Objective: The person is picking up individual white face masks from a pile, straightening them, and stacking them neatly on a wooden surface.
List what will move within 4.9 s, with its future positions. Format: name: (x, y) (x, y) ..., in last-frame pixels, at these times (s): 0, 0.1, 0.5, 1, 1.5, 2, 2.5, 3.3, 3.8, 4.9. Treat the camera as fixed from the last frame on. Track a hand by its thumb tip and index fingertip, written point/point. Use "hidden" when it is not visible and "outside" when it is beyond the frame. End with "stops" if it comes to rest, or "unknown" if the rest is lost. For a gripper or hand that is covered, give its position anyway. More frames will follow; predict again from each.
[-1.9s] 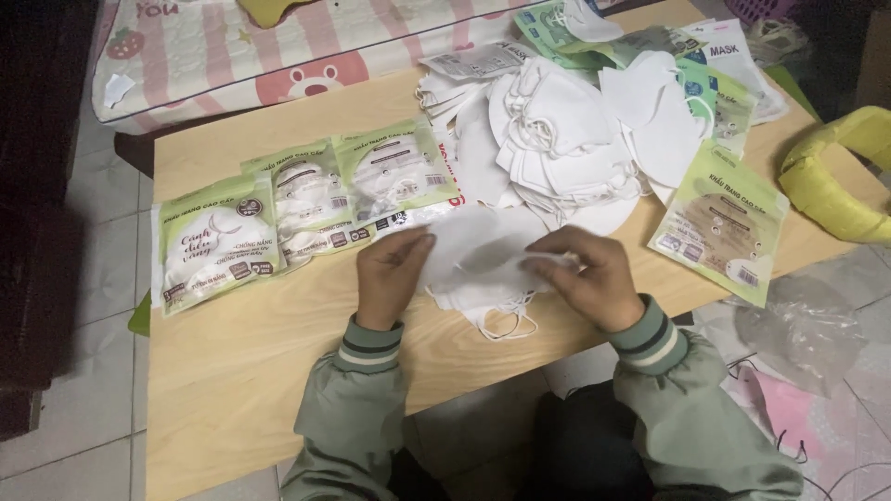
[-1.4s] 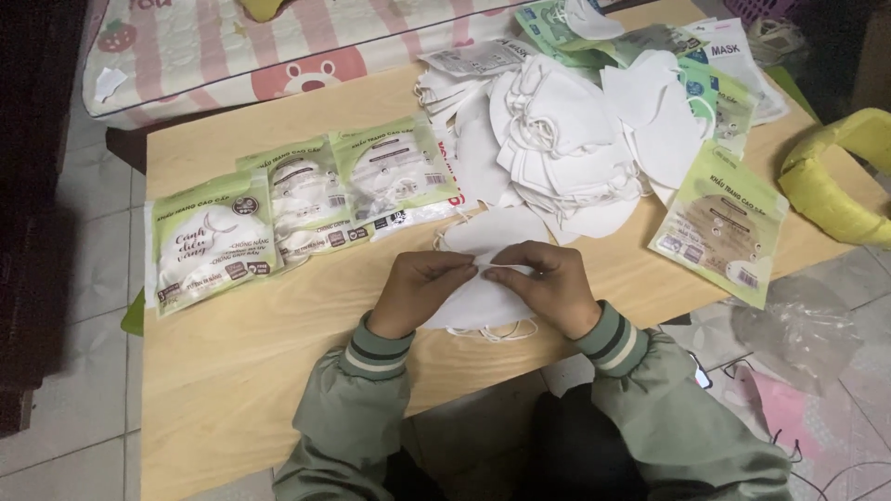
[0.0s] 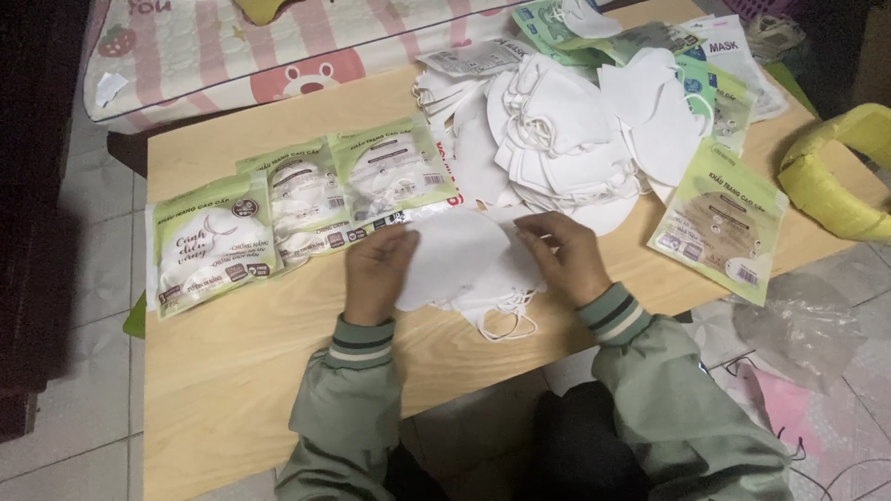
stack of white face masks: (448, 256) (429, 242) (419, 231) (431, 235) (445, 246) (468, 263) (465, 297) (413, 221) (426, 228) (464, 290)
white face mask: hidden hidden (491, 254) (492, 236) (516, 245) (495, 345) (469, 299) hidden hidden hidden
white face mask: hidden hidden hidden hidden hidden hidden hidden (481, 257) (484, 256) (471, 290)
left hand: (410, 239)/(407, 229) (387, 231)/(383, 222) (384, 227)/(377, 219) (397, 231)/(391, 222) (403, 235)/(403, 226) (426, 250)/(427, 237) (453, 277)/(460, 267) (387, 231)/(382, 222) (389, 231)/(386, 221) (451, 274)/(452, 262)
right hand: (528, 233)/(518, 220) (538, 251)/(524, 235) (519, 266)/(512, 259) (525, 254)/(521, 249) (547, 238)/(535, 236) (501, 299)/(494, 299) (483, 269)/(480, 262) (518, 263)/(504, 244) (502, 284)/(501, 263) (481, 273)/(483, 260)

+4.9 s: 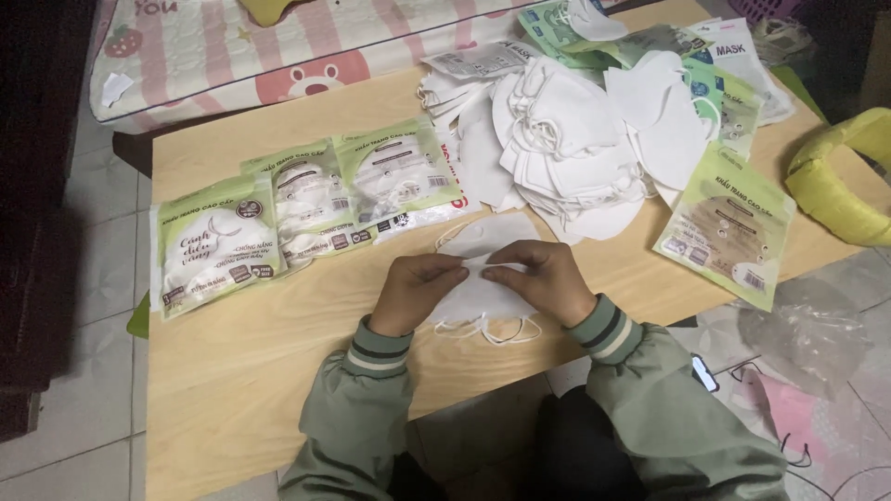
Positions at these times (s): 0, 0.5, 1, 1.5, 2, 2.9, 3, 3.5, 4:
stack of white face masks: (473, 292) (476, 299) (434, 226) (436, 227) (448, 233) (475, 301) (476, 301) (472, 307) (415, 222)
white face mask: hidden hidden (492, 258) (495, 246) (505, 258) (479, 302) (480, 301) (475, 307) hidden
left hand: (461, 275)/(461, 264) (468, 286)/(469, 269) (405, 236)/(398, 224) (410, 237)/(404, 226) (429, 246)/(422, 231) (458, 279)/(463, 266) (459, 281)/(465, 267) (475, 289)/(473, 267) (375, 234)/(361, 223)
right hand: (491, 275)/(493, 262) (487, 277)/(491, 265) (525, 277)/(514, 252) (531, 240)/(527, 231) (550, 240)/(550, 235) (492, 272)/(491, 259) (490, 273)/(491, 251) (486, 276)/(484, 257) (498, 305)/(489, 278)

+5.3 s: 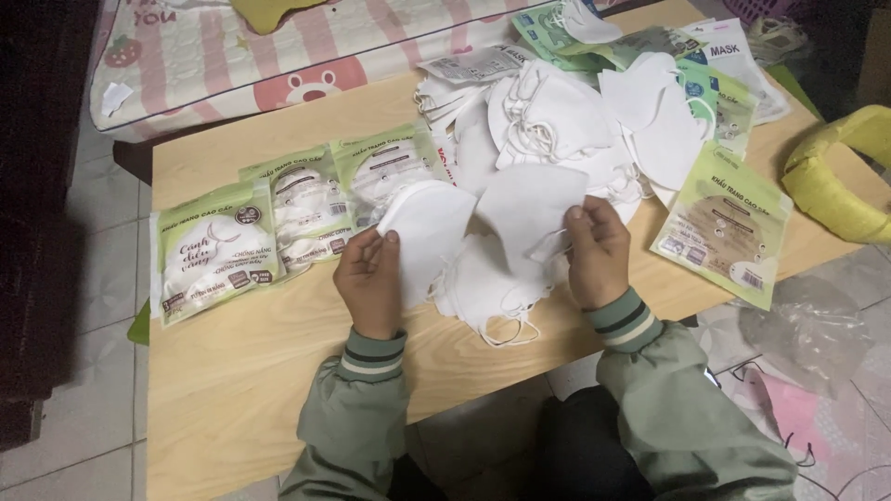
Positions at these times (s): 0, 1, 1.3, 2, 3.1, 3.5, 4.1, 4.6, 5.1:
stack of white face masks: (425, 234) (461, 262) (451, 252) (476, 272) (478, 298) (425, 236) (409, 229) (418, 233) (470, 241)
small pile of white face masks: (487, 285) (487, 285) (487, 285) (487, 285) (487, 285) (487, 285) (486, 291) (529, 264) (549, 261)
white face mask: (530, 216) (478, 260) (491, 251) (483, 272) (479, 296) hidden hidden hidden hidden
left hand: (389, 239)/(379, 230) (428, 249)/(427, 242) (413, 243)/(411, 237) (440, 254)/(441, 246) (461, 273)/(467, 260) (382, 234)/(376, 225) (361, 234)/(363, 229) (379, 230)/(378, 223) (473, 282)/(476, 252)
right hand: (578, 212)/(568, 201) (493, 258)/(518, 208) (515, 246)/(531, 228) (471, 268)/(474, 232) (505, 256)/(500, 248) (513, 241)/(508, 228) (483, 298)/(502, 248) (537, 255)/(574, 226) (457, 282)/(490, 234)

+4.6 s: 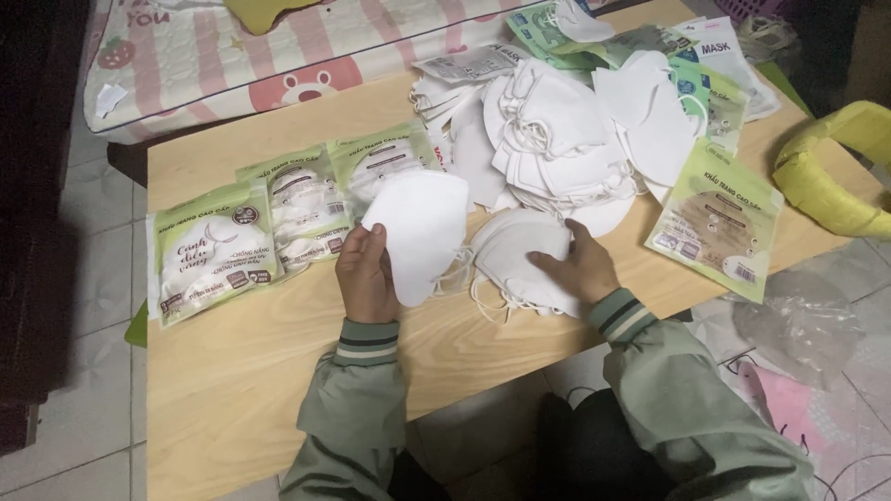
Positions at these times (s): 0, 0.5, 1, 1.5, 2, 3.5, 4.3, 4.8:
stack of white face masks: (416, 231) (468, 238) (463, 320) (481, 295) (478, 283) (472, 281) (463, 280) (469, 275)
small pile of white face masks: (526, 260) (550, 254) stops
white face mask: hidden hidden (545, 254) (539, 248) (570, 201) hidden hidden hidden
left hand: (377, 228)/(376, 221) (471, 278)/(474, 249) (449, 297)/(451, 257) (451, 269)/(455, 258) (446, 259)/(448, 245) (443, 264)/(440, 239) (417, 270)/(420, 222) (452, 265)/(450, 243)
right hand: (534, 252)/(570, 223) (456, 279)/(487, 231) (477, 292)/(467, 279) (559, 248)/(569, 233) (617, 194)/(621, 193) (556, 498)/(531, 478) (484, 270)/(501, 253) (496, 259)/(500, 242)

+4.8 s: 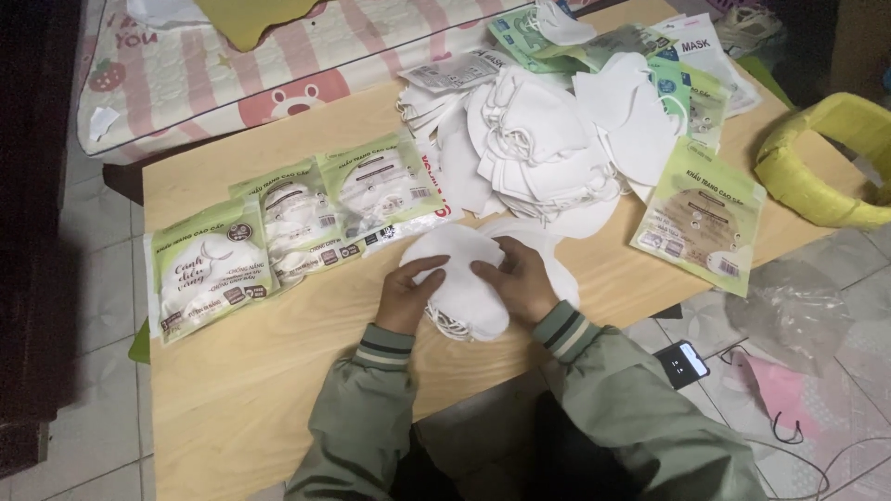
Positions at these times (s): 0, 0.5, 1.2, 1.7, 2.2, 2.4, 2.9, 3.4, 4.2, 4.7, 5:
white face mask: hidden (523, 260) (470, 263) hidden hidden hidden hidden hidden hidden hidden hidden
white face mask: hidden hidden hidden hidden (521, 257) (531, 250) (484, 259) (459, 278) hidden hidden hidden
white face mask: hidden hidden hidden hidden hidden hidden hidden hidden (524, 257) (518, 226) (470, 265)
left hand: (439, 273)/(436, 250) (421, 267)/(418, 251) (425, 263)/(426, 258) (425, 264)/(425, 257) (427, 264)/(426, 257) (425, 264)/(423, 257) (429, 264)/(429, 256) (433, 267)/(435, 259) (430, 266)/(430, 260) stops
right hand: (482, 265)/(487, 247) (536, 263)/(542, 239) (493, 250)/(503, 246) (494, 248)/(495, 240) (545, 253)/(550, 233) (560, 225)/(563, 217) (518, 235)/(523, 230) (486, 256)/(490, 252) (543, 248)/(547, 227) (550, 225)/(554, 225) (503, 252)/(508, 259)

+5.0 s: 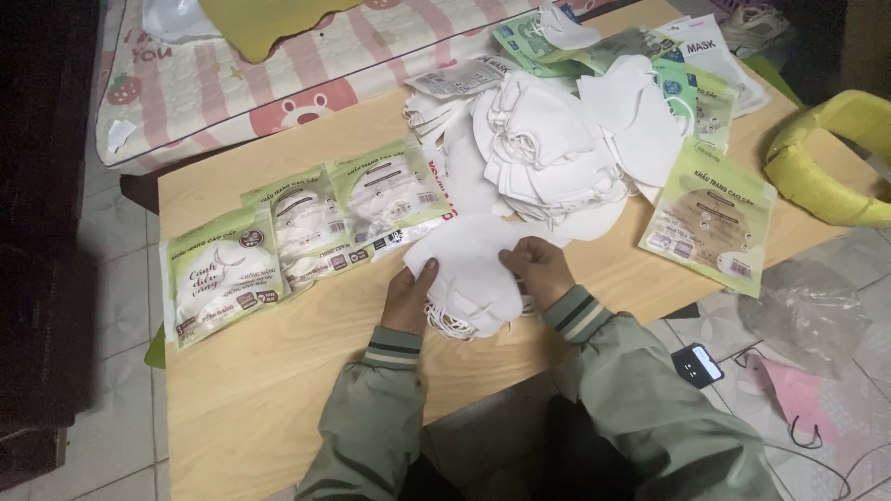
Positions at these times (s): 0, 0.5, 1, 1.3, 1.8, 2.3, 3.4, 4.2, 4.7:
white face mask: hidden hidden (521, 258) (524, 254) (503, 246) (458, 271) hidden hidden hidden
white face mask: hidden hidden hidden hidden hidden hidden (532, 240) (465, 264) (470, 266)
left hand: (430, 264)/(435, 260) (432, 266)/(434, 261) (438, 266)/(425, 254) (427, 261)/(420, 250) (427, 261)/(423, 247) (438, 265)/(426, 248) stops
right hand: (506, 254)/(511, 261) (497, 257)/(500, 255) (535, 263)/(549, 229) (543, 245)/(562, 205) (528, 239)/(533, 241) (483, 260)/(492, 268) (556, 234)/(562, 226) (496, 265)/(502, 246) (503, 255)/(512, 227)

